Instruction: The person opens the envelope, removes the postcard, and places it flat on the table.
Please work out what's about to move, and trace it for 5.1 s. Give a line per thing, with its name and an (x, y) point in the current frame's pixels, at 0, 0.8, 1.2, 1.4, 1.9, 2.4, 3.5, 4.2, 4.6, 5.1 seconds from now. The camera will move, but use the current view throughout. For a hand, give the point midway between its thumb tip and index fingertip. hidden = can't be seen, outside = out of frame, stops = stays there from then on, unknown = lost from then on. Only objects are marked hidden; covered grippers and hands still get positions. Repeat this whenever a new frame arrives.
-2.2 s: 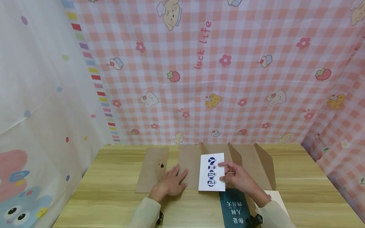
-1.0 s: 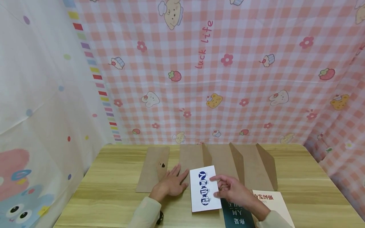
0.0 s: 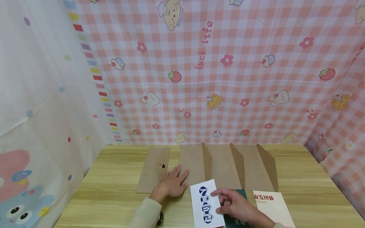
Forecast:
white postcard with blue characters: (206, 205) (204, 212) (203, 212) stops
right hand: (211, 199) (208, 206) (208, 207) (208, 207) (207, 206) (207, 207) (206, 202) (200, 188) (194, 181) (184, 175)

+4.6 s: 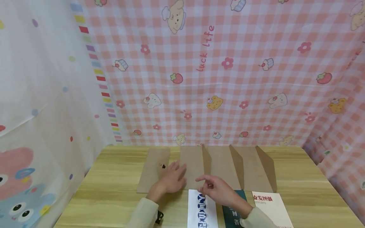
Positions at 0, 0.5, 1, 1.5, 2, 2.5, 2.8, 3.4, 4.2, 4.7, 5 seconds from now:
left hand: (185, 168) (180, 161) (168, 159) (161, 159) (157, 160) (154, 164) (155, 167) stops
right hand: (195, 181) (185, 176) (178, 172) (173, 171) (167, 172) (162, 174) stops

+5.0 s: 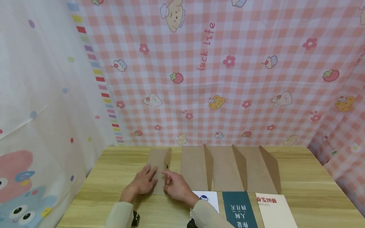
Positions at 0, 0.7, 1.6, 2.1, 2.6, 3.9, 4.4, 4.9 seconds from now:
right hand: (163, 176) (168, 174) (171, 173) (170, 167) stops

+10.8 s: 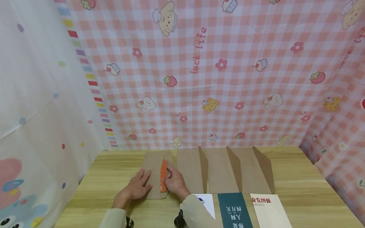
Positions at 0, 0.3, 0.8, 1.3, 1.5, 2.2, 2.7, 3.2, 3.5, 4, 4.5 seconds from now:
orange postcard: (163, 175) (163, 175) (164, 175) (164, 175) (164, 175) (165, 175) (166, 175) (167, 175) (168, 175) stops
right hand: (165, 170) (165, 170) (167, 169) (168, 169) (167, 169) (168, 170) (172, 169) (174, 170) (174, 170) stops

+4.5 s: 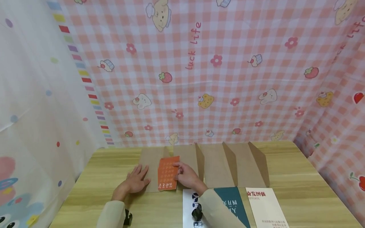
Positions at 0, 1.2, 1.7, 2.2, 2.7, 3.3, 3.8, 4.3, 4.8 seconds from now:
orange postcard: (167, 174) (170, 172) (173, 171) (172, 173) (169, 178) (164, 184) (163, 191) (162, 199) (163, 204)
right hand: (173, 168) (176, 167) (178, 167) (177, 168) (174, 173) (170, 178) (169, 184) (167, 191) (167, 196)

